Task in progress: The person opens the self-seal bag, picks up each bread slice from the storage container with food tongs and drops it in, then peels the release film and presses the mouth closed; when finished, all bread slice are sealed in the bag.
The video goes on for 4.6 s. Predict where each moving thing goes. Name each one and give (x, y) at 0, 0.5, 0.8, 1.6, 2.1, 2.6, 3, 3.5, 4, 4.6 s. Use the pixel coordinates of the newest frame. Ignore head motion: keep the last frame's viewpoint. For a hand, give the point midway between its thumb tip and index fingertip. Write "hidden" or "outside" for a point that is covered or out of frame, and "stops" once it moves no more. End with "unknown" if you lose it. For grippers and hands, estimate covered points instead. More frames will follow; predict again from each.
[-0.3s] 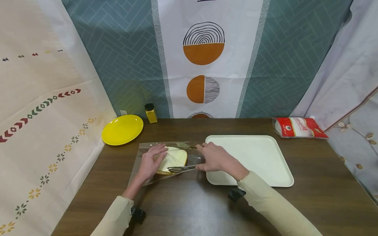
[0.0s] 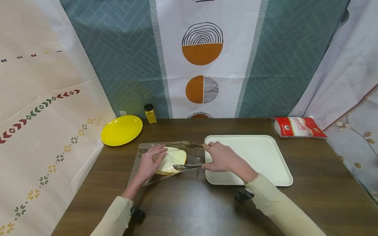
metal food tongs: (204, 161) (221, 158) (238, 156) (270, 162) (296, 171) (315, 178) (316, 181) (315, 181) (315, 182) (317, 188)
right hand: (201, 157) (220, 156) (235, 155) (269, 161) (297, 171) (317, 179) (320, 187) (317, 188) (315, 188) (270, 177)

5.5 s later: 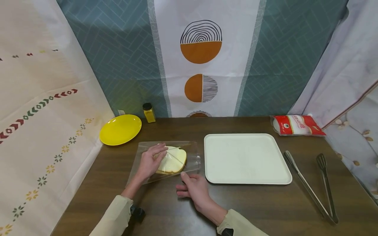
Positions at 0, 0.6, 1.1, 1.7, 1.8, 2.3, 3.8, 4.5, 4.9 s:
clear self-seal bag: (166, 161) (166, 162) (167, 162) (167, 162) (168, 162) (168, 163) (170, 159) (184, 138) (194, 136)
white bread slice: (171, 160) (171, 160) (171, 160) (171, 160) (171, 160) (171, 160) (169, 159) (182, 144) (196, 145)
left hand: (165, 151) (165, 152) (165, 153) (173, 136) (176, 136) (184, 141) (160, 125) (149, 118) (157, 116)
right hand: (183, 175) (185, 170) (184, 171) (185, 173) (185, 174) (185, 174) (196, 158) (211, 125) (224, 117)

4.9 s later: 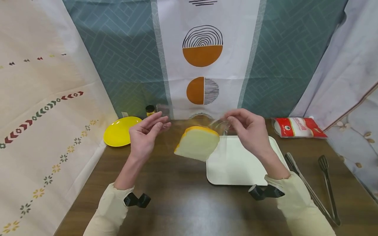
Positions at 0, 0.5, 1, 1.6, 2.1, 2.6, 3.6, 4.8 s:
clear self-seal bag: (195, 136) (203, 136) (206, 139) (207, 140) (214, 159) (217, 170) stops
white bread slice: (197, 144) (206, 147) (206, 151) (205, 151) (212, 173) (215, 187) (214, 187) (211, 189)
left hand: (160, 117) (168, 119) (172, 122) (174, 124) (175, 143) (181, 161) (181, 161) (182, 158)
right hand: (225, 118) (234, 117) (237, 120) (239, 122) (249, 138) (250, 159) (249, 158) (189, 154)

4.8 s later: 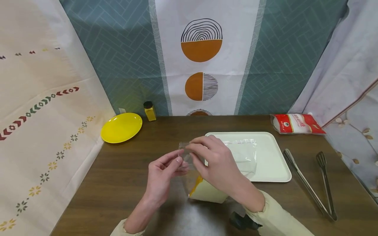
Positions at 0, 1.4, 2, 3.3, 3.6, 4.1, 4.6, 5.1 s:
clear self-seal bag: (214, 170) (210, 177) (209, 178) (213, 172) (214, 172) (215, 172) (216, 174) (211, 171)
thin release film strip: hidden hidden hidden (232, 136) (254, 134) (284, 136) (322, 140) (308, 187)
left hand: (181, 156) (184, 160) (186, 163) (181, 157) stops
right hand: (188, 152) (183, 154) (187, 153) (247, 121) (277, 117) (322, 119) (377, 124) (318, 148)

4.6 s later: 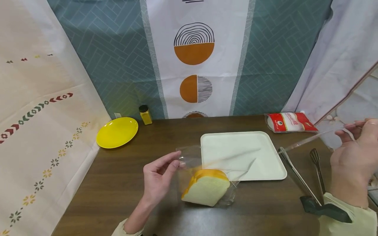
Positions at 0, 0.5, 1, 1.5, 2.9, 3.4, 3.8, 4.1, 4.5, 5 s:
thin release film strip: (313, 137) (302, 184) (289, 198) (289, 205) hidden hidden hidden hidden hidden hidden
left hand: (178, 159) (177, 159) (176, 158) (176, 158) (171, 154) stops
right hand: (362, 119) (310, 144) (297, 167) (296, 173) (243, 149) stops

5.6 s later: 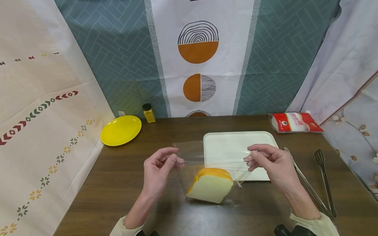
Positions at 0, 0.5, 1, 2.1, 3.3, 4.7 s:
right hand: (248, 152) (249, 154) (250, 161) (251, 162) (249, 163) (193, 167)

